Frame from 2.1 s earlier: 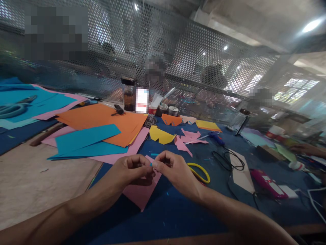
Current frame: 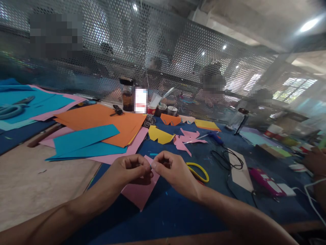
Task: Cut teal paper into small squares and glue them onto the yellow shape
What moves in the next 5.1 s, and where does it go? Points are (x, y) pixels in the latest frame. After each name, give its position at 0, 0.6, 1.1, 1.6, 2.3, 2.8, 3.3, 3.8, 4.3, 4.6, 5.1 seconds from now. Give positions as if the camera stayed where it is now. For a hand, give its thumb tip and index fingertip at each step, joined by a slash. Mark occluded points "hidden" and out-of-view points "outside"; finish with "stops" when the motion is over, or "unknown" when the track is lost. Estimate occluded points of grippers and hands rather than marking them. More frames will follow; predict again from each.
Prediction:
left hand: (154, 166)/(148, 173) (152, 163)/(148, 170) (151, 162)/(149, 168) (150, 160)/(150, 166) (150, 160)/(152, 166) (153, 162)/(150, 158) (151, 163)/(149, 160) (153, 163)/(150, 161) (152, 164)/(150, 162) (151, 162)/(150, 163) (148, 163)/(147, 165)
right hand: (152, 164)/(154, 167) (150, 164)/(148, 161) (150, 162)/(147, 159) (152, 161)/(149, 159) (152, 160)/(150, 158) (153, 159)/(149, 162) (151, 162)/(150, 163) stops

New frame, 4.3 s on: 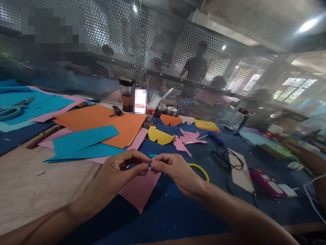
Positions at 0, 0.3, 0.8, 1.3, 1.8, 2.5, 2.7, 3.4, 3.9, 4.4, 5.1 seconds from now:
left hand: (151, 165)/(150, 163) (150, 164)/(150, 165) (148, 164)/(146, 166) (146, 167)/(145, 170) (144, 166)/(145, 169) (143, 167)/(145, 169) (142, 169)/(145, 170) (140, 171)/(146, 172) (140, 171)/(148, 170) (149, 165)/(151, 165) (150, 166)/(147, 173)
right hand: (149, 164)/(149, 166) (149, 165)/(149, 166) (151, 162)/(147, 166) (145, 173)/(147, 168) (153, 164)/(146, 174) (144, 175)/(147, 171) (145, 175)/(146, 170) (151, 173)/(149, 175) (152, 171)/(151, 174) (149, 168)/(152, 169) (148, 169)/(151, 169)

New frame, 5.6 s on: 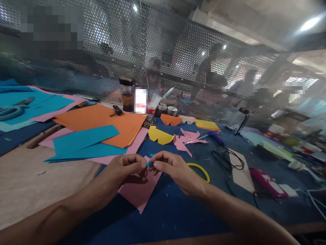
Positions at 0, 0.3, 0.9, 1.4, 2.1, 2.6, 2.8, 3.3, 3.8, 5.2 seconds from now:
small folded teal paper piece: (149, 165) (147, 161) (145, 156) (142, 149) (136, 144) (136, 146) (136, 146) (137, 148) (137, 148) (140, 150)
scissors with red and yellow handles: (193, 169) (184, 169) (187, 171) (178, 172) (154, 180) (150, 183) (149, 184) (149, 185) (148, 185) (152, 188)
left hand: (150, 162)/(144, 172) (147, 160)/(143, 167) (143, 156)/(142, 161) (141, 151)/(139, 155) (134, 144)/(137, 151) (139, 147)/(134, 158) (140, 147)/(134, 158) (142, 151)/(136, 159) (142, 148)/(136, 159) (143, 150)/(138, 161)
right hand: (153, 162)/(149, 163) (174, 164)/(174, 162) (192, 176)/(193, 171) (174, 179)/(173, 188) (151, 198)/(151, 195) unknown

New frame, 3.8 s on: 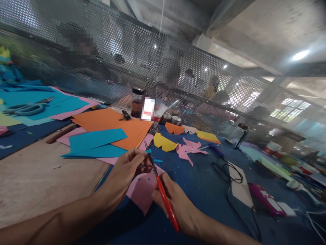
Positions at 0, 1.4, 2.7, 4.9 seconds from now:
right hand: (148, 194)/(158, 191) (150, 195)/(154, 191) (154, 194)/(159, 195) (153, 194)/(156, 199)

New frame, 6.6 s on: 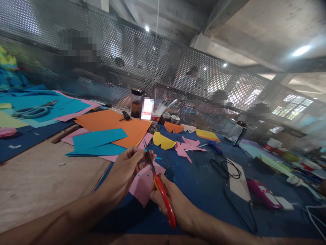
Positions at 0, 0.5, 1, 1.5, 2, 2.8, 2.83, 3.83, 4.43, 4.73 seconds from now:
small folded teal paper piece: (146, 150) (145, 151) (146, 151) (146, 151) (143, 149) (148, 174) stops
scissors with red and yellow handles: (158, 180) (157, 181) (158, 181) (158, 181) (162, 179) (189, 176) (189, 175) (190, 173) stops
left hand: (150, 147)/(144, 156) (150, 148)/(143, 157) (150, 147)/(144, 156) (150, 147)/(144, 157) (146, 148)/(143, 154) (148, 175)/(143, 179) (148, 175)/(143, 179) (142, 173)/(145, 173) (139, 179)/(146, 180) (139, 178)/(145, 180)
right hand: (149, 194)/(154, 192) (152, 176)/(153, 191) (152, 175)/(152, 192) (146, 195)/(153, 194) (161, 197)/(159, 201) (189, 180)/(192, 176) (190, 180)/(192, 176) (194, 171)/(192, 168) (164, 178)/(158, 179) (161, 179)/(158, 179)

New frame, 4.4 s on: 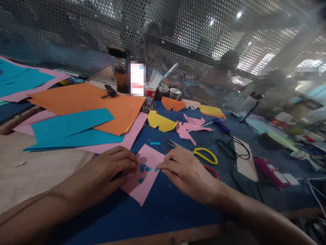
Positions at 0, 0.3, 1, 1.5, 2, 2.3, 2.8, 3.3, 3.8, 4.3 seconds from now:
left hand: (133, 171)/(142, 172) (133, 171)/(141, 172) (134, 162)/(137, 163) (133, 144)/(134, 142) (145, 116)/(145, 111) (148, 115)/(153, 110) (148, 120)/(150, 116) (150, 120)/(150, 113) (150, 122)/(153, 117) (150, 123)/(154, 117)
right hand: (164, 171)/(157, 170) (161, 171)/(157, 170) (158, 173)/(161, 170) (159, 172)/(164, 170) (181, 128)/(175, 125) (178, 123)/(173, 123) (181, 122)/(172, 121) (174, 123)/(172, 120) (175, 123)/(171, 123) (174, 124)/(171, 124)

